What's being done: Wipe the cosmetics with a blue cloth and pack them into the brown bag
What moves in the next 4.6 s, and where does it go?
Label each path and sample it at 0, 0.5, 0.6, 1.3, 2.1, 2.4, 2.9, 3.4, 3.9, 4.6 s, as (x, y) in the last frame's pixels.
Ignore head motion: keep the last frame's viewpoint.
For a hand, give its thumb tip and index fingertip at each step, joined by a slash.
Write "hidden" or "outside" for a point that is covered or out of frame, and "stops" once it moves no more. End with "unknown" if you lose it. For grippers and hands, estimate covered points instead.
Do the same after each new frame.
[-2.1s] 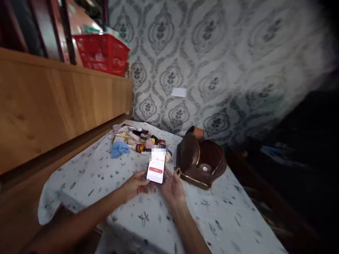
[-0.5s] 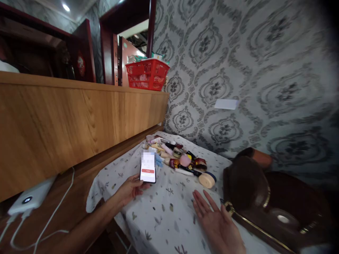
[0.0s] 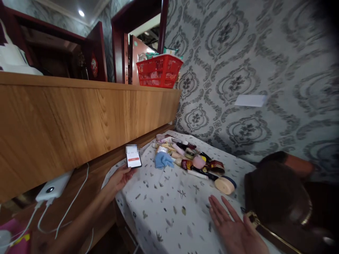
smartphone: (133, 157) (125, 153) (125, 153) (123, 151) stops
blue cloth: (164, 160) (164, 160) (164, 160) (164, 160) (172, 161) (176, 157) (179, 170) (229, 199) (237, 194) (232, 178)
left hand: (132, 169)/(132, 161) (125, 162)/(125, 158) (124, 162)/(125, 157) (120, 157)/(121, 154) (170, 164)/(170, 162) (172, 163)/(170, 162) (172, 165)/(169, 167) (219, 189)/(219, 185) (225, 185)/(228, 177) (222, 169)/(219, 162)
right hand: (236, 210)/(221, 196) (234, 211)/(220, 197) (233, 211)/(220, 197) (234, 211)/(222, 197) (233, 221)/(211, 208) unknown

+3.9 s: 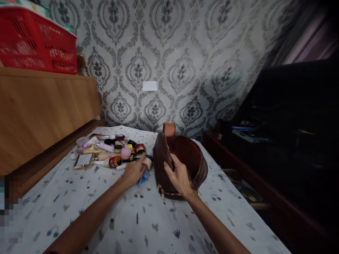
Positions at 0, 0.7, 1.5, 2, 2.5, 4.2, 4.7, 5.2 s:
blue cloth: (143, 177) (135, 166) (122, 179) (128, 192) (124, 184) (114, 187) stops
red jar with metallic lid: (140, 149) (140, 148) (136, 182) (140, 185) (137, 184) (132, 185) (133, 184) (138, 185)
left hand: (144, 164)/(145, 156) (139, 152)/(137, 146) (120, 163)/(122, 167) (129, 183)/(130, 183) (126, 179)/(129, 178) unknown
right hand: (165, 162)/(162, 158) (160, 174)/(157, 163) (129, 188)/(137, 174) (130, 192)/(134, 176) (130, 193)/(133, 174) (130, 193)/(133, 176) (127, 194)/(132, 176) (128, 191)/(115, 181)

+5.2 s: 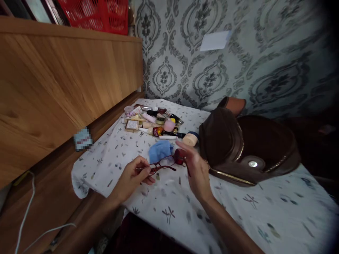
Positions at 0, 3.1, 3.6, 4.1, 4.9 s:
blue cloth: (160, 152) (160, 152) (167, 150) (183, 153) (169, 152)
left hand: (154, 167)/(150, 169) (160, 161)/(166, 147) (161, 150)/(166, 147) (179, 156)/(181, 154) (170, 152)/(165, 154)

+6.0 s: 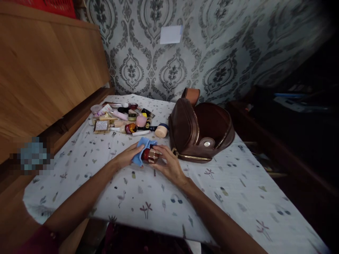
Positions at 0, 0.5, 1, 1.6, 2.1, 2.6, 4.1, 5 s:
blue cloth: (142, 150) (144, 148) (141, 151) (138, 147) (140, 148) (141, 151) (155, 160) (185, 135)
red jar with metallic lid: (149, 156) (151, 154) (150, 156) (144, 153) (146, 154) (147, 156) hidden (227, 111)
left hand: (145, 145)/(150, 145) (147, 151)/(148, 141) (147, 144)/(144, 143) (142, 140)/(146, 141) (144, 144)/(145, 141) (142, 144)/(147, 140) (155, 161)/(160, 151) (189, 134)/(200, 130)
right hand: (150, 164)/(151, 147) (150, 159)/(154, 142) (149, 163)/(146, 149) (149, 163)/(145, 152) (148, 161)/(152, 145) (148, 163)/(149, 150) (151, 163)/(154, 152) (221, 106)/(219, 108)

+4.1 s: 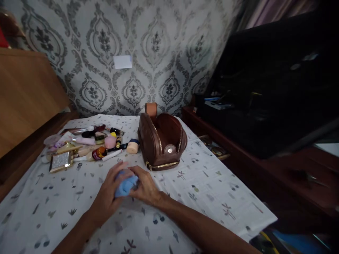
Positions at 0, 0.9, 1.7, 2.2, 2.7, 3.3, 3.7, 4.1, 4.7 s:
blue cloth: (126, 184) (150, 148) (149, 150) (151, 151) (125, 166) (116, 175) (114, 174) (113, 172) (109, 167)
red jar with metallic lid: hidden (168, 123) (153, 130) (153, 131) hidden hidden hidden hidden hidden
cream jar with navy lid: (133, 146) (133, 146) (133, 146) (133, 146) (133, 146) (129, 147) (128, 149) (128, 154) (121, 163)
left hand: (126, 185)/(130, 172) (152, 147)/(160, 141) (151, 149)/(158, 142) (151, 150)/(159, 141) (124, 166)/(130, 162) (116, 168)/(121, 163) (115, 165)/(118, 161) (111, 162)/(114, 157) (110, 157)/(114, 160)
right hand: (124, 188)/(125, 175) (168, 120)/(168, 120) (148, 134)/(153, 127) (148, 127)/(151, 125) unknown

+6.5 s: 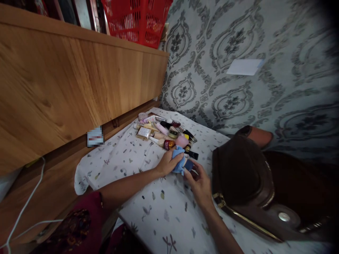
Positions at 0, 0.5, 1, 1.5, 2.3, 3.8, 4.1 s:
blue cloth: (179, 161) (185, 171) (185, 171) (182, 171) (205, 181) (261, 216) (258, 215)
cream jar with navy lid: (188, 165) (193, 167) (196, 170) (198, 167) (262, 189) hidden hidden
left hand: (185, 153)/(183, 155) (194, 175)/(193, 159) (193, 173)/(186, 163) (192, 171)/(185, 159) (214, 186)/(214, 177) (238, 194)/(291, 212) (236, 193)/(277, 206)
right hand: (185, 168)/(188, 160) (205, 163)/(189, 173) (201, 167)/(193, 165) (212, 167)/(198, 164) (287, 189)/(258, 171) (246, 168)/(241, 160) (246, 173)/(236, 159)

